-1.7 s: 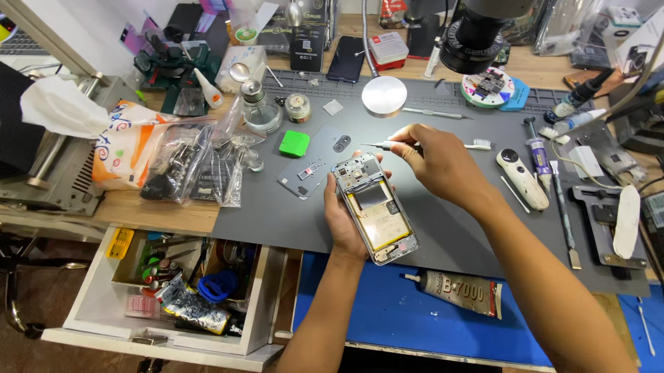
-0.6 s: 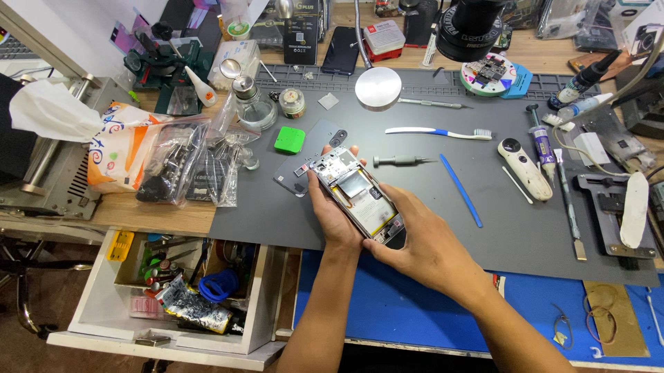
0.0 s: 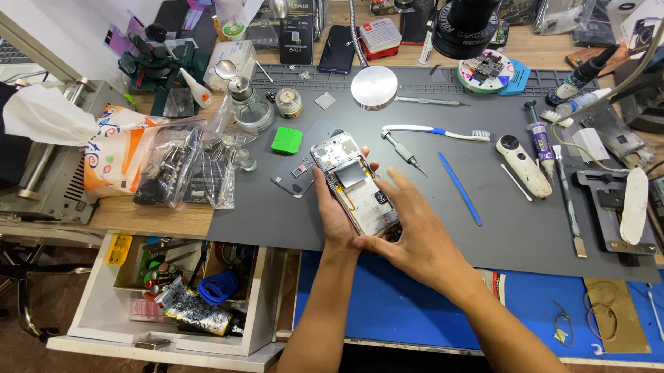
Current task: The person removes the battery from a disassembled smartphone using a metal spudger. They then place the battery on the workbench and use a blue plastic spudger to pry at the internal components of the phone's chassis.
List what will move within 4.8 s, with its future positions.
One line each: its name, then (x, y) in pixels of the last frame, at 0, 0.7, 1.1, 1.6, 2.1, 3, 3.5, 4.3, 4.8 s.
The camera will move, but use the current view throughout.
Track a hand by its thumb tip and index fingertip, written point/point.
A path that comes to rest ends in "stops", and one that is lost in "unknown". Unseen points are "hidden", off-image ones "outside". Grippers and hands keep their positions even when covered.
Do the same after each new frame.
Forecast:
smartphone body with battery: (358, 190) (365, 196) (365, 198) (365, 198) (366, 198) (366, 197) (362, 198) (359, 193) (327, 207)
silver phone midframe: (354, 182) (357, 177) (356, 174) (354, 175) (356, 175) (355, 176) (353, 177) (356, 181) (372, 158)
left hand: (320, 174)/(350, 151) (322, 172)/(376, 175) (318, 164)/(372, 177) (320, 161)/(372, 179) (319, 164)/(368, 157) (319, 161)/(367, 159) (323, 167)/(365, 155) (325, 170)/(362, 150) (275, 190)/(293, 158)
right hand: (355, 241)/(376, 177) (379, 148)/(364, 190) (370, 140)/(364, 185) (362, 138)/(362, 184) (362, 127)/(364, 171) (364, 150)/(368, 189) (366, 159)/(371, 189) (362, 238)/(375, 182) (375, 211)/(390, 166)

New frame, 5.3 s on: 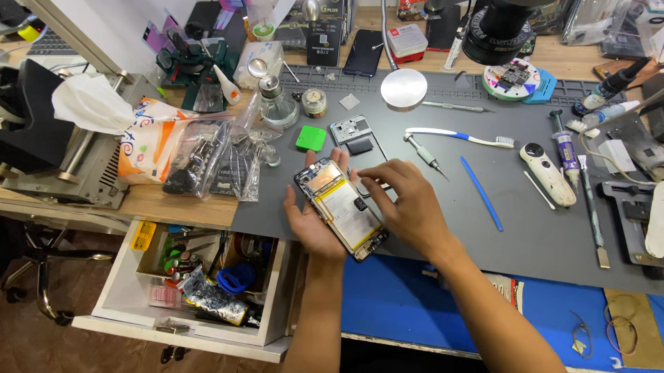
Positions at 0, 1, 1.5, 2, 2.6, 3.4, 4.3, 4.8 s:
smartphone body with battery: (340, 208) (357, 201) (357, 208) (345, 206) (383, 199) (422, 185) (446, 171) (422, 169)
blue plastic spudger: (481, 193) (481, 193) (481, 193) (481, 193) (481, 193) (510, 172) (520, 168) (520, 168)
left hand: (289, 187)/(310, 152) (313, 182)/(338, 147) (297, 188)/(329, 155) (295, 192)/(318, 158) (352, 168)/(382, 144) (395, 171)/(420, 158) (360, 166)/(359, 167) (413, 173)/(401, 160)
right hand: (363, 180)/(359, 175) (349, 192)/(354, 196) (340, 159)/(340, 162) (338, 143)/(335, 139) (426, 218)/(408, 215) (532, 194)/(534, 193) (478, 189)/(461, 182) (460, 175)/(439, 174)

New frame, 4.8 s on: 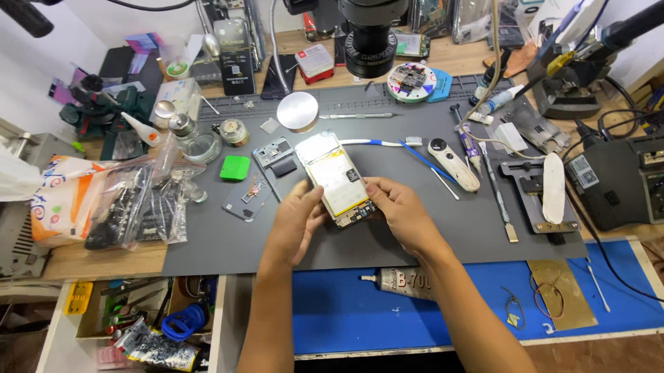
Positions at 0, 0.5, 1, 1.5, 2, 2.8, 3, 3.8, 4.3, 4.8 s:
smartphone body with battery: (335, 179) (296, 146) (281, 140) (273, 132) (269, 133) (271, 136) (275, 138) (268, 136) (261, 137) (257, 138)
left hand: (324, 185)/(320, 173) (284, 144)/(278, 136) (270, 134)/(266, 132) (267, 127)/(262, 124) (262, 131)/(260, 132) (268, 137)/(261, 137) (272, 140)/(266, 138) (265, 138)/(259, 136) (257, 139)/(250, 139) (252, 139)/(245, 141)
right hand: (366, 180)/(351, 182) (326, 131)/(317, 138) (282, 65)/(285, 80) (297, 81)/(288, 95) (322, 95)/(314, 99) (330, 135)/(325, 142) (336, 130)/(330, 141) (334, 135)/(326, 132) (327, 136)/(319, 131) (327, 140)/(320, 137)

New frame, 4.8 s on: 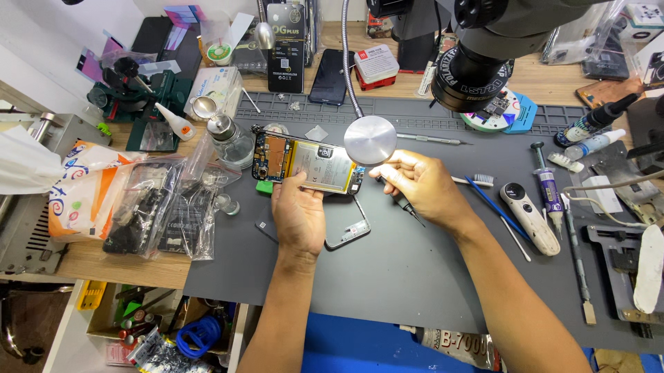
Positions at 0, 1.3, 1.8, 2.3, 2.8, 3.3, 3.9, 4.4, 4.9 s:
smartphone body with battery: (307, 163) (367, 204) (371, 206) (374, 212) (373, 207) (369, 206) (358, 180) stops
left hand: (302, 165)/(292, 163) (364, 195)/(369, 178) (366, 197)/(371, 185) (376, 202)/(382, 192) (368, 196)/(373, 186) (366, 194)/(372, 181) (352, 180)/(345, 151) (363, 188)/(339, 147) (358, 187)/(335, 148)
right hand: (385, 171)/(376, 165) (428, 133)/(411, 178) (416, 141)/(411, 181) (416, 141)/(418, 183) (400, 159)/(404, 164) (382, 183)/(388, 176) (387, 172)/(391, 171) (386, 179)/(388, 179) (386, 175)/(383, 176)

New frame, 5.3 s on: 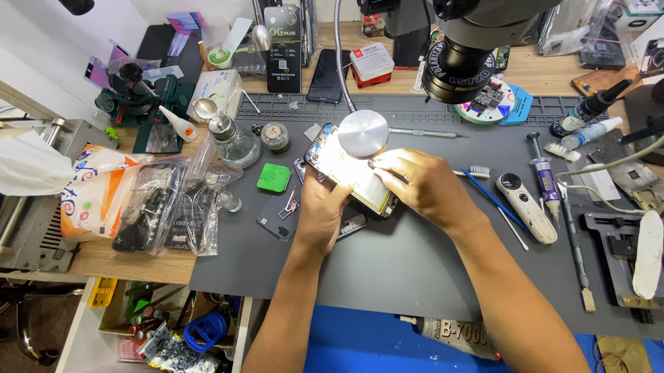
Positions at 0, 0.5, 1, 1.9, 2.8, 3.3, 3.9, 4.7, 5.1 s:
smartphone body with battery: (352, 171) (351, 171) (351, 173) (347, 171) (345, 170) (335, 176) stops
left hand: (354, 180)/(329, 141) (351, 177)/(325, 139) (353, 180)/(330, 140) (354, 178)/(328, 137) (351, 178)/(323, 138) (354, 177)/(316, 144) (346, 182)/(313, 144) stops
right hand: (381, 170)/(377, 168) (382, 167)/(383, 166) (378, 173)/(382, 175) (375, 170)/(383, 173) (374, 167)/(380, 170) (365, 173)/(362, 174) (357, 177)/(360, 171) (359, 182)/(365, 170) (365, 177)/(369, 176)

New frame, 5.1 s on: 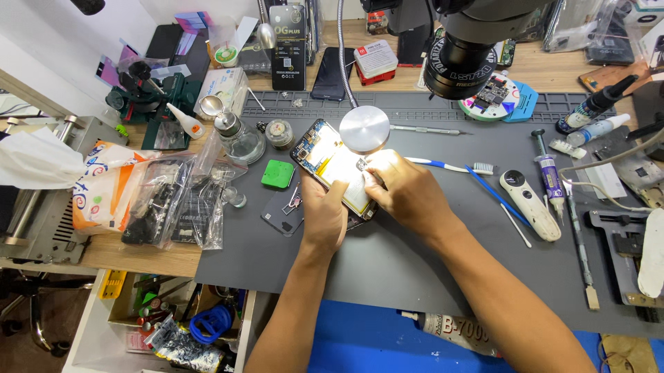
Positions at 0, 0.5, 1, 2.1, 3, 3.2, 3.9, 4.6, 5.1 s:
smartphone body with battery: (336, 169) (334, 173) (336, 173) (340, 177) (347, 180) (348, 180) (352, 182) (346, 183) (324, 179)
left hand: (351, 179)/(313, 138) (352, 175)/(327, 150) (353, 176)/(328, 150) (359, 174)/(337, 150) (360, 174)/(346, 151) (361, 174)/(347, 151) (361, 175)/(351, 152) (364, 170)/(347, 150) (334, 160)/(323, 146)
right hand: (368, 174)/(372, 173) (366, 175)/(373, 175) (355, 174)/(359, 171) (365, 169)/(372, 169) (371, 168)/(377, 169) (371, 168)/(381, 170) (374, 169)/(384, 171) (370, 172)/(375, 174) (360, 181)/(362, 170)

